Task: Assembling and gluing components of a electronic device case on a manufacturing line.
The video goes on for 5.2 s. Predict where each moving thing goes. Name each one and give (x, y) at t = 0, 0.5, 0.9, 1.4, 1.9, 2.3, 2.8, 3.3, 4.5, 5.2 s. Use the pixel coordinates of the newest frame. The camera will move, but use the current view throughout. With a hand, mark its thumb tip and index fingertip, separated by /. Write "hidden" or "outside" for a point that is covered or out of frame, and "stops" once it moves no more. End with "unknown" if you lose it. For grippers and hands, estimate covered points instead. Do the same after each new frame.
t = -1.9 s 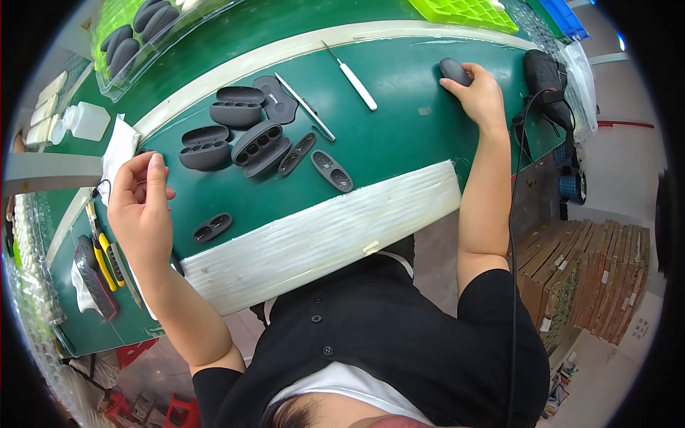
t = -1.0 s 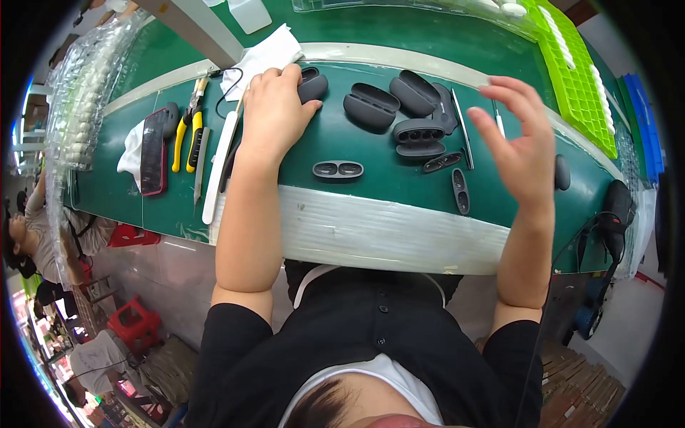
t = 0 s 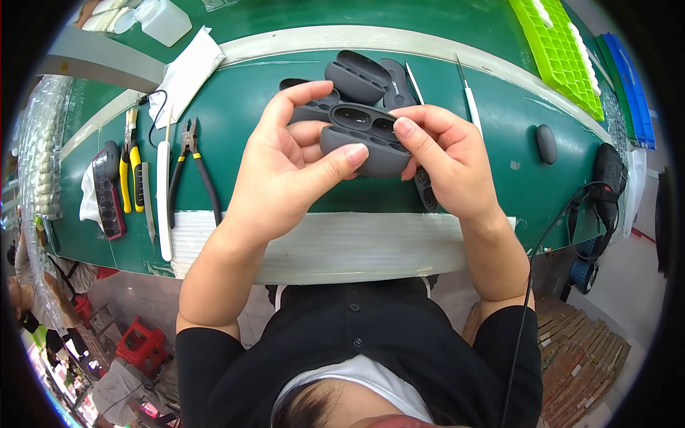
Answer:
gray earbud case with lid liner: (365, 141) (304, 96) (226, 84) (228, 93) stops
open gray earbud case: (304, 98) (304, 98) (304, 98) (304, 98) (304, 98) (304, 98) (304, 98) (304, 98) (304, 98) (296, 75)
gray oval lid liner: (277, 190) (277, 190) (277, 190) (277, 190) (325, 200) hidden hidden hidden hidden hidden
gray oval lid liners: (426, 192) (426, 192) (426, 192) (426, 192) (391, 204) (376, 201) (383, 209) (406, 187) (497, 124) (506, 128)
left hand: (361, 154)/(332, 96) (304, 121)/(278, 62) (234, 86)/(211, 64) (240, 113)/(212, 99) (309, 211)/(309, 193) (352, 210)/(364, 197) (359, 209)/(383, 190) (347, 174)/(341, 123) (294, 121)/(286, 101) (289, 96)/(288, 68)
right hand: (400, 126)/(385, 120) (418, 124)/(409, 91) (449, 110)/(448, 101) (425, 149)/(426, 137) (416, 201)/(418, 190) (398, 198)/(392, 184) (391, 193)/(344, 180) (391, 132)/(358, 144) (508, 88)/(515, 86) (355, 96)/(367, 62)

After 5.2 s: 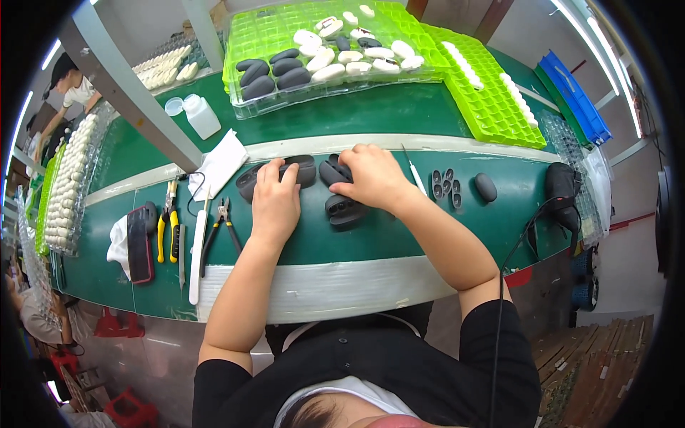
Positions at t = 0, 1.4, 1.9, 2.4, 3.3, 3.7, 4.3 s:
gray case assembly with battery: (342, 44) (343, 28) (339, 190) (352, 210) (352, 217) (351, 215) (351, 211)
left hand: (294, 186)/(294, 166) (311, 197)/(307, 180) (343, 212)/(322, 163) (356, 227)/(345, 193) (357, 236)/(349, 195) (355, 233)/(346, 192) (353, 230)/(345, 189)
right hand: (337, 184)/(343, 160) (341, 33)/(349, 33) (354, 181)/(344, 176) (364, 200)/(356, 200) (364, 200)/(345, 204) (364, 198)/(345, 202) (364, 197)/(348, 199)

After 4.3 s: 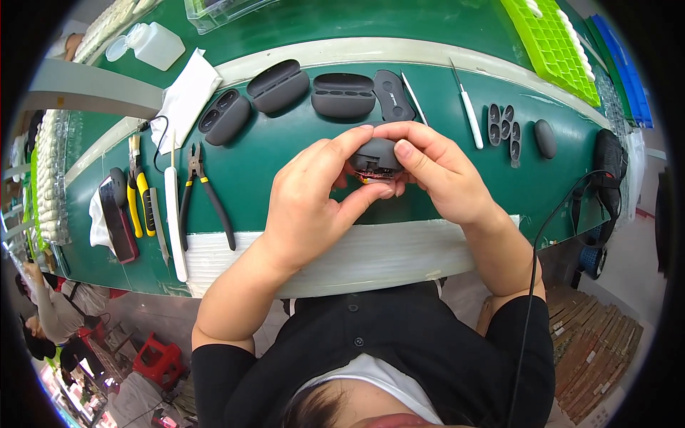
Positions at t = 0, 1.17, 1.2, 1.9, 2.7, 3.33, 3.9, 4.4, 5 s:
gray case assembly with battery: (377, 159) (377, 145) (377, 145) (379, 156) (378, 154) (375, 164) (378, 162) (375, 177) (387, 191)
left hand: (380, 189)/(371, 129) (371, 172)/(354, 111) (371, 172)/(354, 112) (376, 177)/(369, 144) (373, 182)/(371, 150) (370, 190)/(372, 145) (372, 191)/(376, 152) (389, 207)/(379, 139) (398, 212)/(395, 160)
right hand: (400, 141)/(372, 139) (393, 175)/(381, 120) (393, 175)/(381, 120) (394, 170)/(392, 136) (414, 149)/(393, 126) (412, 172)/(399, 138) (416, 160)/(402, 130) (437, 136)/(438, 111) (468, 112)/(454, 87)

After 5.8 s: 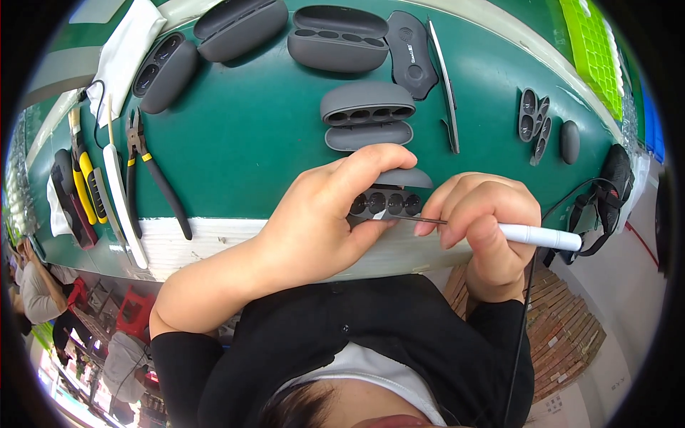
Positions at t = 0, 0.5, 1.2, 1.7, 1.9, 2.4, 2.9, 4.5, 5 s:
white-handled screwdriver: (503, 232) (492, 228) (483, 238) (484, 242) (487, 241) (490, 242) (486, 242) (484, 246) (479, 258)
right hand: (454, 246)/(448, 235) (438, 208)/(430, 222) (415, 218)/(420, 223) (404, 224)/(417, 226) (406, 222)/(414, 228) (411, 221)/(414, 227) (403, 223)/(415, 230) (401, 229)/(412, 232) (395, 233)/(410, 234)

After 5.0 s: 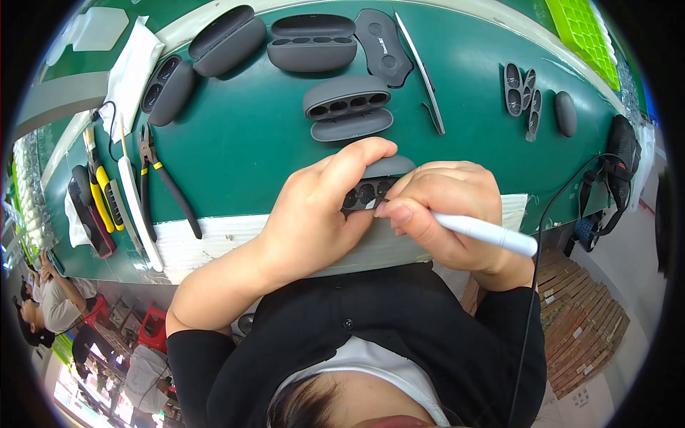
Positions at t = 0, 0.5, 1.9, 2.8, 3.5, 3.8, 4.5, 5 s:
gray case assembly with battery: (374, 184) (373, 179) (369, 171) (358, 170) (327, 153) (380, 197) (268, 421) outside
white-handled screwdriver: (467, 226) (526, 178) (468, 120) stops
translucent-handled craft knife: (124, 219) (124, 219) (124, 219) (124, 219) (124, 219) (124, 219) (124, 219) (98, 210)
left hand: (367, 202)/(386, 147) (377, 199)/(386, 139) (383, 207)/(390, 150) (376, 192)/(372, 141) (356, 176)/(333, 132) (396, 217)/(407, 179) outside outside
right hand: (384, 212)/(401, 213) (486, 122)/(482, 121) (399, 191)/(406, 150) (473, 120)/(499, 93) (459, 122)/(480, 104) (527, 97)/(530, 94) (127, 218)/(118, 224) (111, 214)/(100, 209)

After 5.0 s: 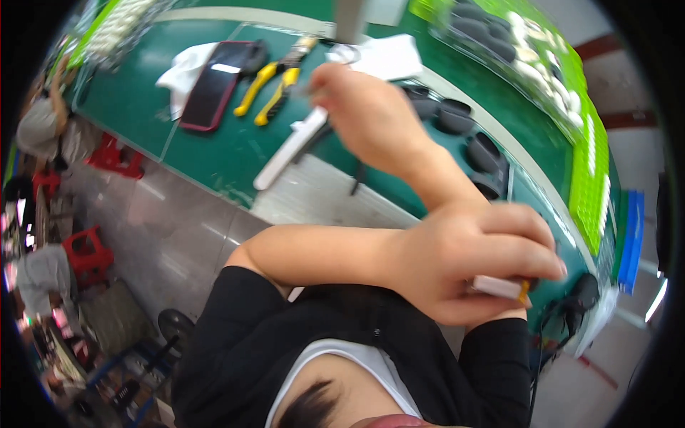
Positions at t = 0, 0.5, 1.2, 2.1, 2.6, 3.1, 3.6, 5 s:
gray case assembly with battery: (499, 287) (472, 184) (460, 193) (458, 185) (455, 168) (452, 170) (410, 221) (405, 216)
translucent-handled craft knife: (311, 91) (540, 226) (519, 240) (512, 234) (501, 210) (502, 209) (460, 244) (458, 238)
left hand: (519, 289)/(554, 266) (484, 193)/(491, 174) (473, 205)/(473, 191) (475, 197)/(468, 188) (469, 170)/(468, 162) (457, 175)/(461, 163) (417, 219)/(425, 206) (420, 212)/(420, 204)
right hand: (328, 107)/(325, 93) (541, 232)/(545, 203) (533, 251)/(503, 245) (507, 242)/(511, 235) (535, 221)/(512, 232) (523, 222)/(522, 217) (486, 252)/(485, 246) (485, 240)/(475, 242)

